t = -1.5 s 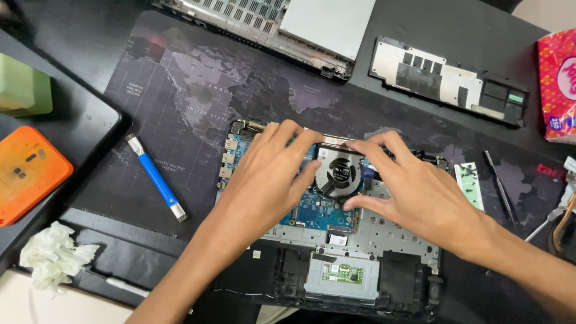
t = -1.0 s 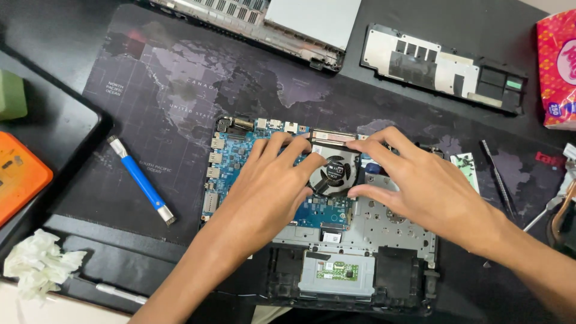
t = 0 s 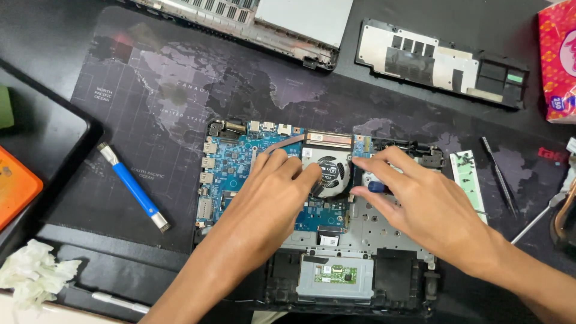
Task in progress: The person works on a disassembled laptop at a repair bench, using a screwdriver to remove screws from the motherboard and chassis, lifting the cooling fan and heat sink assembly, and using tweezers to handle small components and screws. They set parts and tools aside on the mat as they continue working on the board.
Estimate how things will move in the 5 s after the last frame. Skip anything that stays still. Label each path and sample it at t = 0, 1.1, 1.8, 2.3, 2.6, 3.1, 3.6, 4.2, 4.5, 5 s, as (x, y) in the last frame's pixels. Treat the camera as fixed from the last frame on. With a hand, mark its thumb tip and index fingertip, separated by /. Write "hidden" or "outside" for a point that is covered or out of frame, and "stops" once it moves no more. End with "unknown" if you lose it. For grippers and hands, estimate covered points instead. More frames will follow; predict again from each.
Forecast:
black screwdriver with blue cap and blue tape: (380, 187) (419, 202) (438, 223) (440, 219) (439, 218) (439, 219) (438, 220) (434, 220) (431, 220) (414, 207)
left hand: (288, 196)/(311, 178) (318, 219)/(341, 194) (323, 220)/(333, 202) (318, 228)/(330, 201) (320, 223)/(334, 202) (322, 225)/(333, 203) (328, 218)/(338, 195) (318, 223)/(335, 199) (321, 228)/(340, 198) (321, 211)/(335, 192)
right hand: (357, 199)/(355, 160) (392, 204)/(385, 174) (395, 231)/(348, 200) (396, 230)/(354, 196) (391, 238)/(353, 196) (392, 240)/(355, 198) (394, 241)/(353, 197) (391, 239)/(349, 200) (389, 239)/(347, 201) (387, 213)/(350, 193)

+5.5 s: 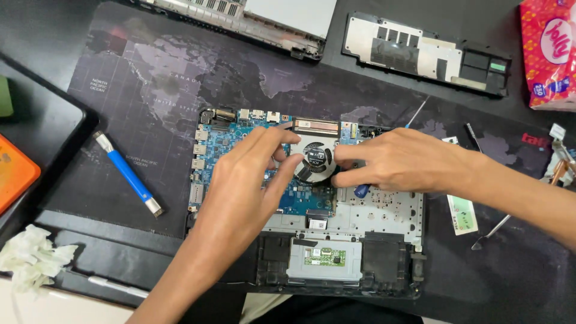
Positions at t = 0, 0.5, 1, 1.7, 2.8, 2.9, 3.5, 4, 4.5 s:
black screwdriver with blue cap and blue tape: (392, 148) (387, 150) (455, 170) (573, 140) (573, 138) (572, 139) (574, 147) stops
left hand: (296, 159)/(291, 140) (291, 153)/(282, 152) (320, 166)/(314, 156) (423, 171)/(448, 157) (429, 159)/(455, 138) (427, 161)/(452, 143) (425, 164)/(459, 145) (419, 165)/(456, 146) (436, 174)/(459, 161)
right hand: (373, 176)/(336, 182) (360, 183)/(327, 183) (452, 179)/(420, 157) outside/(570, 129) outside/(566, 131) outside/(565, 133) (565, 165)/(554, 147) (574, 165)/(559, 145) (567, 163)/(557, 145)

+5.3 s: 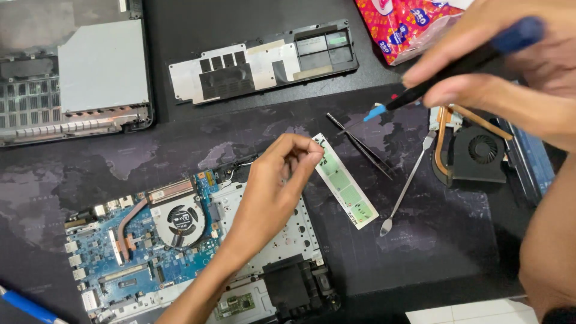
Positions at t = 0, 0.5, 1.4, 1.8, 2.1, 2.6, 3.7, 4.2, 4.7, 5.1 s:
black screwdriver with blue cap and blue tape: (409, 95) (416, 118) (276, 147) (183, 238) (191, 245) (187, 248) (104, 306) (92, 323) (116, 299) (125, 278)
tiny black screw: (322, 152) (307, 158) (194, 193) (150, 271) (150, 272) hidden hidden hidden hidden hidden
left hand: (320, 158)/(319, 156) (298, 155)/(305, 170) (150, 188)/(166, 168) (169, 228)/(157, 200) (171, 231)/(159, 200) (193, 234)/(155, 185) (196, 233)/(157, 185) (195, 231)/(157, 185) stops
right hand: (425, 95)/(414, 80) (464, 122)/(458, 103) (316, 132)/(320, 148) (178, 230)/(191, 198) (200, 234)/(201, 206) (202, 244)/(189, 232) (128, 291)/(80, 292) (141, 310)/outside (147, 285)/(106, 289) (154, 255)/(102, 260)

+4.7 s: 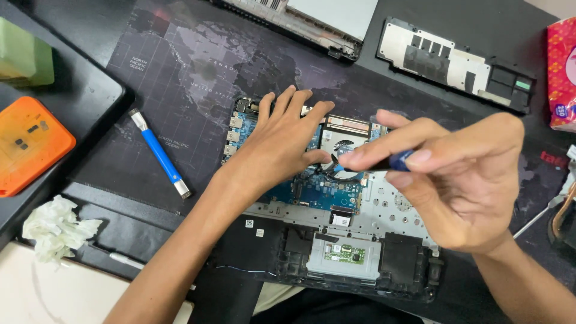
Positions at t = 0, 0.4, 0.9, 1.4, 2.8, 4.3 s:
black screwdriver with blue cap and blue tape: (364, 165) (389, 151) (477, 120) (477, 126) (551, 184) outside
left hand: (326, 162)/(327, 103) (328, 159)/(326, 104) (352, 167)/(354, 135) (360, 156)/(359, 146) (365, 188)/(376, 144) (475, 192)/(486, 181)
right hand: (384, 170)/(433, 144) (422, 146)/(472, 117) (545, 112)/(533, 98) (559, 117)/(542, 105) outside outside

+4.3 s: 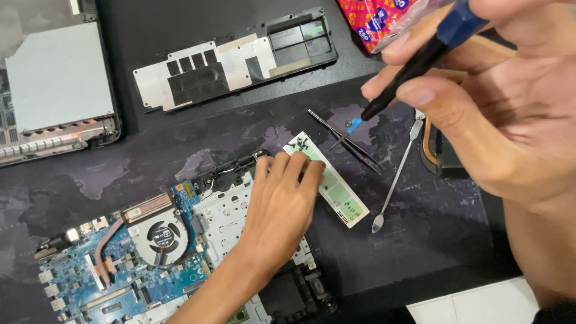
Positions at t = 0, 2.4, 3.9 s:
black screwdriver with blue cap and blue tape: (387, 97) (306, 168) (140, 229)
left hand: (315, 188)/(319, 170) (151, 250)/(126, 206) (167, 258)/(165, 222)
right hand: (427, 84)/(455, 13) (346, 141)/(328, 127) (154, 210)/(134, 196)

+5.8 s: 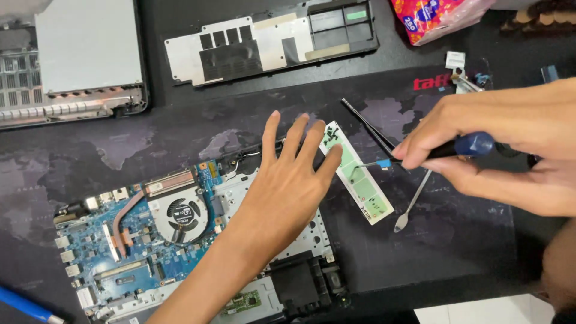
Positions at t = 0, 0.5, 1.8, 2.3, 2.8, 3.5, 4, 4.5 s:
black screwdriver with blue cap and blue tape: (414, 157) (417, 160) (411, 165) (435, 137) (454, 158) (462, 153) (469, 142) (383, 138)
tiny black screw: hidden hidden hidden hidden (324, 174) (325, 178) (319, 179) (253, 200)
left hand: (304, 180)/(332, 143) (314, 181)/(328, 151) (342, 177)/(337, 170) (311, 184)/(304, 172) (320, 186)/(316, 177) (319, 188)/(314, 182) (311, 195)/(305, 186) (246, 214)/(243, 200)
right hand: (433, 165)/(412, 155) (436, 178)/(409, 162) (432, 185)/(407, 168) (445, 151)/(444, 139) (509, 159)/(528, 142) (520, 162)/(540, 126) (527, 137)/(509, 116) (442, 121)/(431, 106)

